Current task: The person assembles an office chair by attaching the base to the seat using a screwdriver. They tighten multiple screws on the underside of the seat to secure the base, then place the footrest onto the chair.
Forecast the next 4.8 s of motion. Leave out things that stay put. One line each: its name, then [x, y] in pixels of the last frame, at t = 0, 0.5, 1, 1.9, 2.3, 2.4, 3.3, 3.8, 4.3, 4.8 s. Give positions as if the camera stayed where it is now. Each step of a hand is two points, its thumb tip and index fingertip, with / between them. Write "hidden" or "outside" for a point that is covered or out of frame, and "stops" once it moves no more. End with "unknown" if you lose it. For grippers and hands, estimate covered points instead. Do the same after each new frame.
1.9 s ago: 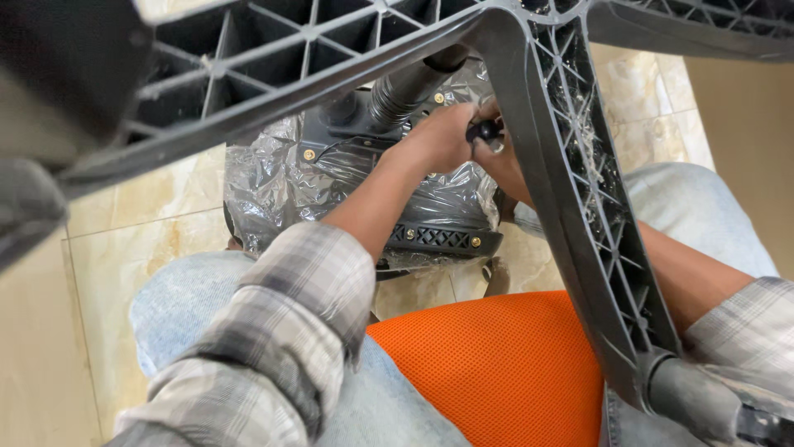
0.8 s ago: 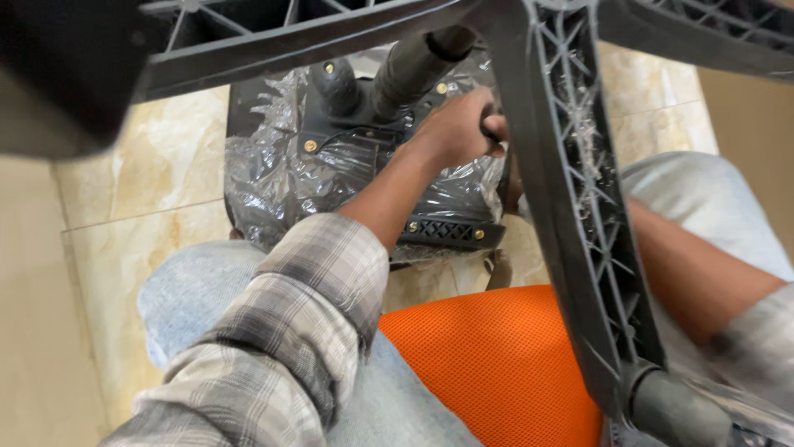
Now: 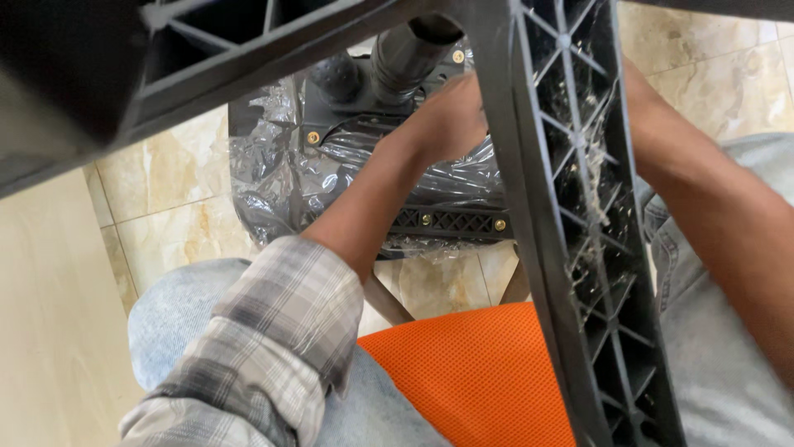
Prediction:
black-handled screwdriver: hidden hidden [474, 66] [490, 80] [498, 81] [497, 88] [486, 90] [497, 85] [489, 81] [484, 84]
left hand: [508, 108]/[512, 92] [512, 107]/[515, 90] [489, 86]/[499, 74] [505, 95]/[504, 64] [502, 89]/[524, 67] [501, 91]/[521, 70] [499, 88]/[513, 58] [501, 96]/[513, 74] [509, 87]/[511, 73] [494, 114]/[501, 84]
right hand: [544, 29]/[523, 44] [548, 39]/[527, 67] [553, 51]/[533, 73] [555, 67]/[535, 78] [539, 74]/[521, 80] [537, 75]/[519, 81] [560, 86]/[540, 82] [549, 84]/[530, 84] [542, 72]/[524, 75] [542, 70]/[524, 78]

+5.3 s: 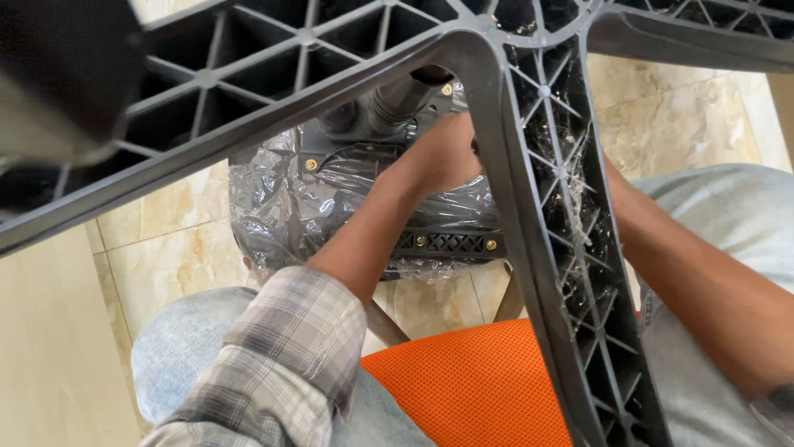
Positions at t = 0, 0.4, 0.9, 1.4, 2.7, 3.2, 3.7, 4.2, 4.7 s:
black-handled screwdriver: [476, 147] [475, 146] [473, 145] [471, 144] [487, 135] [494, 142] [505, 142] [507, 152] [507, 157]
left hand: [496, 156]/[504, 141] [467, 151]/[465, 139] [478, 143]/[472, 126] [466, 125]/[482, 145] [477, 121]/[499, 140] [488, 121]/[510, 138] [496, 131]/[516, 141] [499, 138]/[509, 151] [494, 140]/[505, 158]
right hand: [535, 105]/[516, 115] [523, 95]/[510, 115] [515, 108]/[507, 108] [485, 146]/[482, 120] [491, 139]/[496, 122] [488, 156]/[493, 118] [507, 159]/[500, 132] [504, 164]/[499, 143] [517, 177]/[515, 165]

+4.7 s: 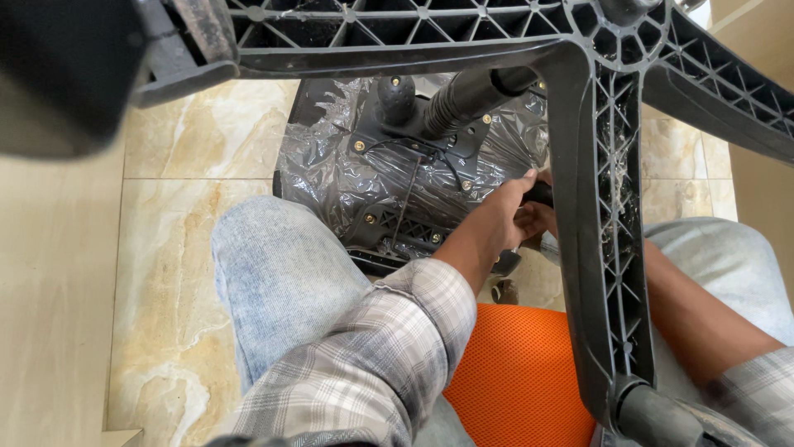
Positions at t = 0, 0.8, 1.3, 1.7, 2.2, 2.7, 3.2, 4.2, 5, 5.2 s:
black-handled screwdriver: [533, 192] [528, 193] [528, 195] [523, 196] [533, 192] [535, 180] [531, 176] [535, 180] [537, 189] [550, 186]
left hand: [528, 175]/[531, 194] [513, 183]/[517, 194] [499, 179]/[500, 183] [498, 180]/[500, 182] [529, 171]/[533, 183] [517, 168]/[528, 178] [522, 164]/[535, 174] [512, 175]/[523, 181] [468, 181]/[472, 173] [465, 188]/[468, 175]
right hand: [539, 209]/[538, 201] [545, 204]/[547, 187] [543, 218]/[546, 186] [546, 216]/[540, 189] [530, 201]/[545, 170] [534, 184]/[548, 166] [536, 185]/[548, 164] [532, 188]/[546, 170] [561, 191]/[569, 184] [555, 193]/[561, 181]

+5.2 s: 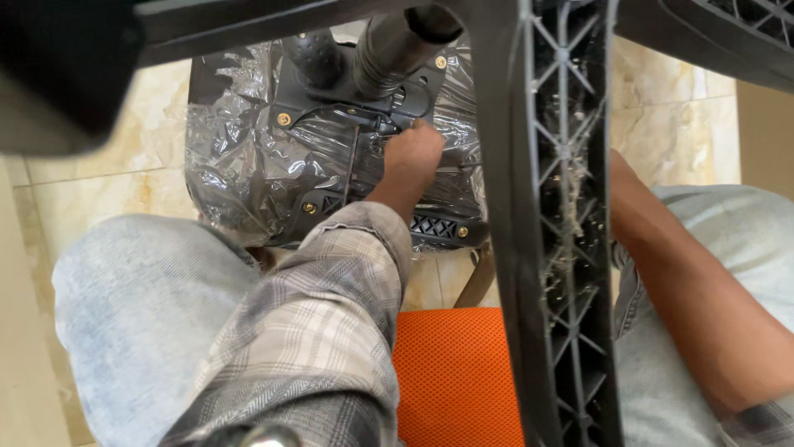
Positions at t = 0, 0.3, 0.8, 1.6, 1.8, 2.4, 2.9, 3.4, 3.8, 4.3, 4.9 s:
black-handled screwdriver: [515, 149] [539, 140] [529, 145] [545, 117] [502, 120] [491, 121] [484, 122] [600, 153] [720, 204] hidden outside
black office chair with plastic-wrapped seat: [382, 65] [382, 65] [382, 65] [382, 65] [389, 46] [380, 57] [392, 29] [470, 76] stops
left hand: [422, 159]/[424, 141] [414, 133]/[406, 137] [404, 163]/[408, 158] [412, 171]/[416, 176] [410, 157]/[413, 161] [393, 152]/[401, 151] [392, 158]/[386, 147] [393, 206]/[389, 193] [521, 259]/[502, 233] outside outside
right hand: [522, 157]/[528, 139] [529, 150]/[533, 143] [549, 133]/[545, 141] [515, 145]/[517, 160] [483, 132]/[482, 134] [443, 125]/[444, 127] [467, 147]/[467, 149] [560, 166]/[558, 174] [677, 249]/[659, 235] outside outside

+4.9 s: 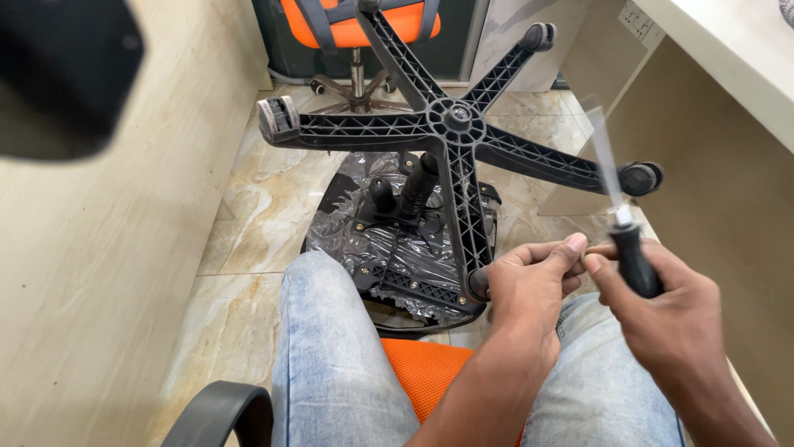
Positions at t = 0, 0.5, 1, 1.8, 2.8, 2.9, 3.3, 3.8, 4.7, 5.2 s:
black-handled screwdriver: [623, 223] [613, 236] [669, 249] outside outside outside outside outside [491, 216] [438, 217]
small brass screw with washer: [586, 252] [599, 265] [654, 278] [789, 313] outside outside outside outside hidden hidden
left hand: [579, 236]/[577, 245] [591, 261]/[590, 260] [638, 274]/[627, 272] [770, 306]/[777, 299] outside outside outside outside [392, 228]/[393, 233] [396, 240]/[410, 251]
right hand: [593, 261]/[597, 254] [607, 276]/[607, 266] [655, 292]/[660, 290] outside/[784, 304] outside outside outside outside [485, 251]/[489, 257] [457, 229]/[455, 241]

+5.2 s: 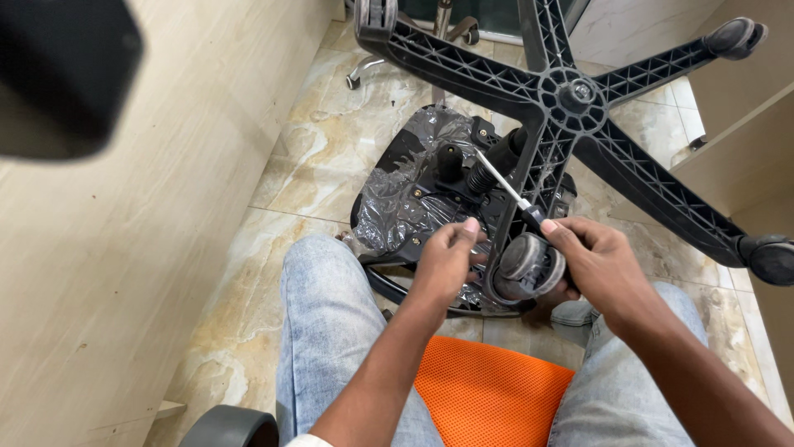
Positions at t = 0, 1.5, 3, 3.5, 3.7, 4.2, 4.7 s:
black-handled screwdriver: [526, 207] [452, 181] [666, 226] [597, 265] [481, 210] [457, 207] [452, 194]
left hand: [474, 221]/[482, 235] [441, 184]/[449, 183] [428, 207]/[433, 208] [436, 214]/[444, 213] [442, 208]/[448, 210] [438, 198]/[440, 203] [444, 198]/[442, 199]
right hand: [548, 226]/[538, 236] [463, 187]/[466, 182] [720, 263]/[719, 251] [622, 275]/[622, 272] [497, 228]/[498, 220] [453, 208]/[461, 198] [450, 198]/[459, 189]

